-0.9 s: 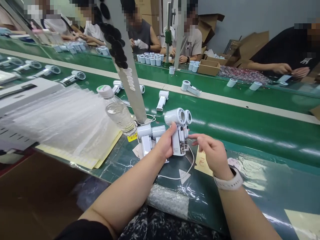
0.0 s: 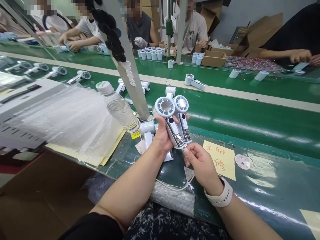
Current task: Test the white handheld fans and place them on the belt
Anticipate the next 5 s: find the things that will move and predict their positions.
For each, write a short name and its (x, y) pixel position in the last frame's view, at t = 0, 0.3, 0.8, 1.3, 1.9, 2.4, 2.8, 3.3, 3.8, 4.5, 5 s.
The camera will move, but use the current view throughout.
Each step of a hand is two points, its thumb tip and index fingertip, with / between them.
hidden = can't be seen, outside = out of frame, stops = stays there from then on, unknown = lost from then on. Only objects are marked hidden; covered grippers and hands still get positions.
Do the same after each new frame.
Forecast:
white handheld fan: (170, 121) (171, 122) (174, 122) (167, 121) (172, 122) (175, 124) (185, 127) (193, 155) (192, 151) stops
white handheld fan: (182, 117) (185, 118) (184, 119) (182, 117) (185, 118) (187, 119) (196, 124) (219, 135) (218, 137) (186, 150) (178, 155)
white charging cable: (184, 186) (186, 185) (185, 189) (187, 184) (190, 185) (190, 187) (203, 184) (198, 220) stops
left hand: (158, 113)/(176, 124) (158, 114)/(177, 125) (162, 114)/(179, 127) (154, 111)/(175, 126) (158, 113)/(178, 127) (163, 116)/(180, 128) (177, 121)/(188, 131) (197, 156)/(190, 148) (63, 160)/(60, 154) (89, 160)/(89, 159) (140, 163)/(135, 164)
right hand: (183, 147)/(186, 155) (183, 150)/(185, 157) (183, 147)/(184, 157) (187, 146)/(189, 157) (189, 145)/(190, 156) (189, 145)/(188, 155) (202, 136)/(200, 130) (215, 131)/(215, 133) (211, 141)/(211, 135) (181, 169)/(180, 156) (173, 182)/(172, 147)

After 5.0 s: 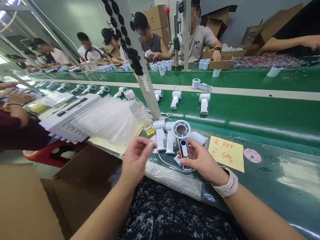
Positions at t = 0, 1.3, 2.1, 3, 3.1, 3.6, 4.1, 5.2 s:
white handheld fan: (182, 142) (189, 142) (177, 150) (179, 151) (179, 157) (180, 154) (181, 166) (169, 167)
clear plastic bag: hidden (112, 133) (161, 150) (169, 126) (162, 129) (151, 131) (150, 139) (162, 169)
left hand: (152, 144)/(149, 146) (111, 137)/(111, 134) (166, 134)/(164, 130) (167, 143)/(175, 133) (173, 149)/(182, 136) (179, 145)/(178, 132) (181, 151)/(183, 139) (145, 153)/(140, 133)
right hand: (177, 160)/(178, 137) (189, 142)/(181, 147) (182, 158)/(176, 155) (186, 157)/(179, 154) (181, 168)/(176, 158) (182, 153)/(176, 147) (183, 151)/(176, 164) (228, 174)/(184, 153)

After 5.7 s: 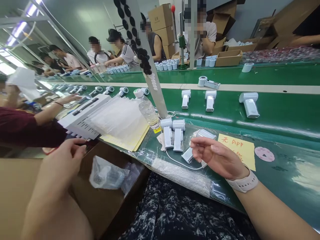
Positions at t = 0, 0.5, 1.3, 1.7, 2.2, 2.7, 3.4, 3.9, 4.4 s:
white handheld fan: (196, 145) (197, 149) (184, 144) stops
white handheld fan: (210, 100) (210, 100) (198, 108) (191, 111) (185, 108) (182, 109) (180, 111) (178, 113) (178, 114)
white handheld fan: (250, 104) (250, 104) (217, 102) (196, 100) (191, 96) (190, 98) stops
white charging cable: (193, 168) (193, 168) (193, 168) (193, 168) (200, 168) (195, 164) stops
left hand: (89, 144)/(87, 145) (215, 143)/(218, 133) (201, 114)/(202, 112) (187, 105)/(201, 115) (174, 101)/(190, 110) (173, 101)/(188, 114) (169, 103)/(187, 116) (166, 106)/(186, 118) (165, 108)/(186, 117)
right hand: (207, 146)/(192, 141) (249, 121)/(245, 116) unknown

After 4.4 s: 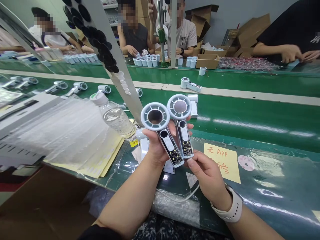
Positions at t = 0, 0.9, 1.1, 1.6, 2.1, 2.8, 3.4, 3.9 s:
white handheld fan: (162, 132) (168, 124) (170, 125) (177, 130) (187, 137) (188, 138) (183, 138) (190, 138)
white handheld fan: (182, 124) (180, 120) (181, 121) (185, 125) (195, 132) (194, 133) (193, 136) (195, 131)
white charging cable: (187, 197) (198, 189) (198, 189) (193, 190) (193, 188) (192, 189) (192, 189) (190, 190)
small dark flat tool: hidden (198, 142) (199, 141) (202, 140) (207, 138) (206, 139) (205, 149) hidden
left hand: (144, 130)/(173, 137) (161, 117)/(179, 128) (164, 119)/(181, 129) (166, 124)/(183, 133) (177, 136)/(193, 144) (179, 139)/(193, 146) (173, 129)/(191, 145) (187, 137)/(194, 144)
right hand: (187, 159)/(187, 169) (194, 159)/(194, 159) (199, 156)/(194, 156) (200, 155)/(199, 159) (210, 142)/(209, 144) (210, 143)/(208, 145) (207, 152)/(205, 154) (203, 139)/(202, 136)

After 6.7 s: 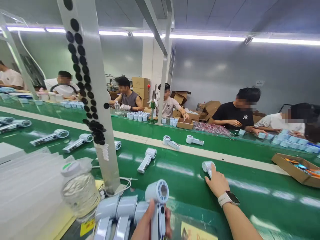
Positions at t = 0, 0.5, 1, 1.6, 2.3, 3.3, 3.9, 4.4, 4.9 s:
white handheld fan: (158, 207) (163, 214) (138, 211) (136, 215) (170, 238) (164, 209) (165, 208) (160, 205) (164, 210)
white handheld fan: (209, 169) (172, 209) (151, 202) (153, 204) (184, 212) (186, 221) (192, 216) (190, 220) (193, 219)
left hand: (158, 197)/(168, 210) (159, 204)/(171, 212) (126, 210)/(149, 209) (122, 215)/(147, 218) outside/(174, 228) (173, 237)/(171, 204) (171, 234)/(172, 205) (167, 220)/(166, 202) (171, 227)/(171, 206)
right hand: (208, 175)/(212, 165) (176, 225)/(173, 202) outside outside (179, 235)/(178, 212) (179, 239)/(179, 216) (185, 235)/(185, 215) (187, 227)/(184, 220) (190, 223)/(185, 221)

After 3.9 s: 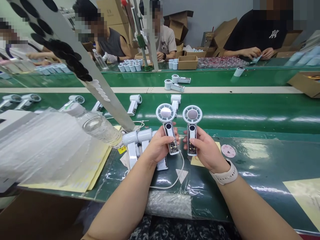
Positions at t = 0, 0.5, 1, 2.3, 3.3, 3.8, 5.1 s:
white handheld fan: (169, 127) (164, 126) (168, 128) (179, 129) (177, 130) (183, 130) (148, 137)
white handheld fan: (193, 128) (191, 131) (194, 130) (201, 129) (200, 131) (203, 131) (258, 144)
white charging cable: (177, 180) (177, 179) (177, 179) (178, 176) (177, 179) (176, 178) (174, 173)
left hand: (176, 139)/(175, 125) (172, 133)/(170, 124) (175, 135)/(174, 126) (177, 137)/(177, 125) (178, 134)/(175, 119) (179, 136)/(172, 115) (166, 148)/(165, 146)
right hand: (187, 138)/(187, 129) (189, 134)/(186, 133) (191, 132)/(187, 133) (207, 125)/(199, 126) (207, 125)/(203, 119) (204, 126)/(201, 122) (225, 148)/(223, 148)

